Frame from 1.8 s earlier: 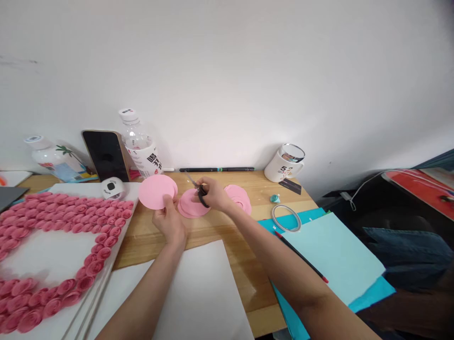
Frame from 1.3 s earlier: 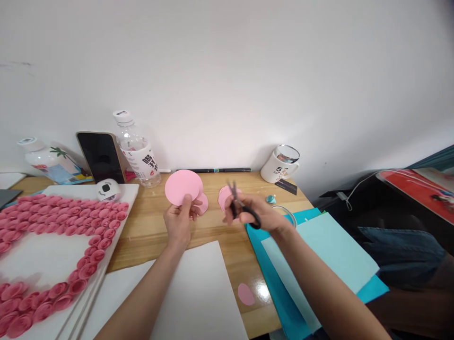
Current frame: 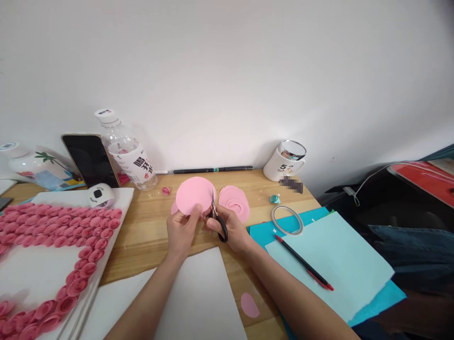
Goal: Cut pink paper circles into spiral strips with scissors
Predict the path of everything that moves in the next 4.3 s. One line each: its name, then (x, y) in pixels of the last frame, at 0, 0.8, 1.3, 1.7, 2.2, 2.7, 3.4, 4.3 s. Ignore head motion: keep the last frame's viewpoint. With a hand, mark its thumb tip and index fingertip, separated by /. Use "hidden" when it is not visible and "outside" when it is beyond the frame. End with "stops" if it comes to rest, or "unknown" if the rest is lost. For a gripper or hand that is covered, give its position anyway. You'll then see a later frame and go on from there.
left hand: (201, 208)/(202, 214) (200, 207)/(201, 212) (198, 203)/(196, 219) (204, 208)/(201, 215) (206, 209)/(203, 216) (204, 209)/(197, 223) stops
right hand: (207, 220)/(205, 219) (206, 220)/(205, 219) (205, 222)/(207, 222) (199, 232)/(207, 215) (201, 229)/(206, 216) (202, 226)/(206, 216) (200, 231)/(211, 208) (202, 226)/(211, 210)

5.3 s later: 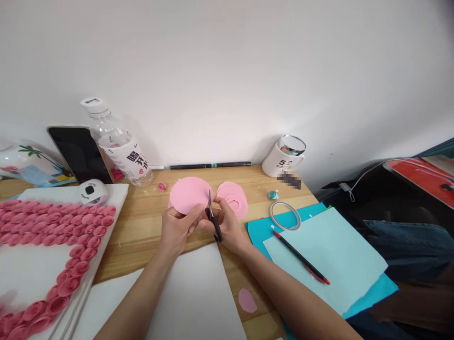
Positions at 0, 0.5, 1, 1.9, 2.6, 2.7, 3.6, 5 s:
left hand: (204, 207)/(193, 222) (202, 206)/(191, 219) (197, 201)/(193, 214) (203, 207)/(197, 217) (200, 203)/(194, 214) (202, 205)/(195, 216) (203, 207)/(195, 217) (203, 205)/(198, 214)

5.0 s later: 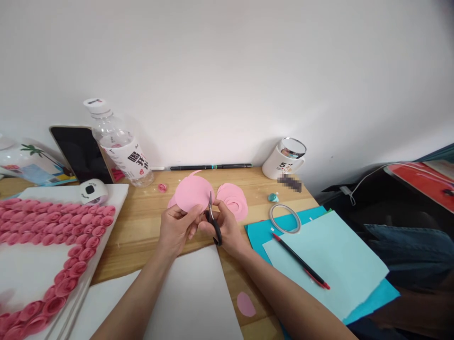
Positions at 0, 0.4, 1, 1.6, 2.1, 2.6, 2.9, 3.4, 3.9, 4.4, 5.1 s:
left hand: (203, 207)/(198, 216) (201, 206)/(194, 216) (203, 209)/(197, 217) (201, 207)/(195, 217) (196, 201)/(194, 212) (206, 208)/(199, 217) (204, 207)/(198, 216) (201, 205)/(195, 216) (196, 200)/(193, 211) (205, 207)/(199, 216) (201, 204)/(196, 215)

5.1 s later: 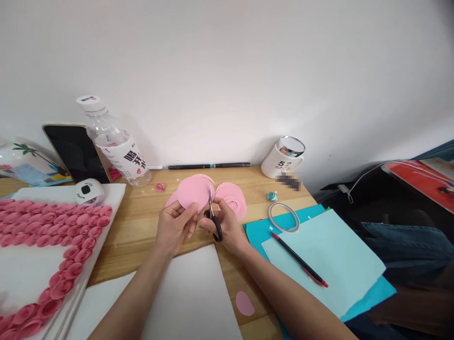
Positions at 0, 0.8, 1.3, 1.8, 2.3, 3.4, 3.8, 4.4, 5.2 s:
pink paper circle: (195, 193) (193, 197) (194, 195) (194, 193) (187, 196) stops
black-handled scissors: (212, 214) (211, 217) (213, 217) (212, 215) (208, 220) (210, 217) (207, 219) stops
right hand: (198, 223)/(207, 204) (196, 227)/(205, 206) (198, 225)/(206, 205) (198, 223)/(206, 205) (193, 231)/(202, 209) (197, 227)/(205, 206) (193, 232)/(203, 209) (194, 234)/(202, 206) (193, 232)/(200, 214)

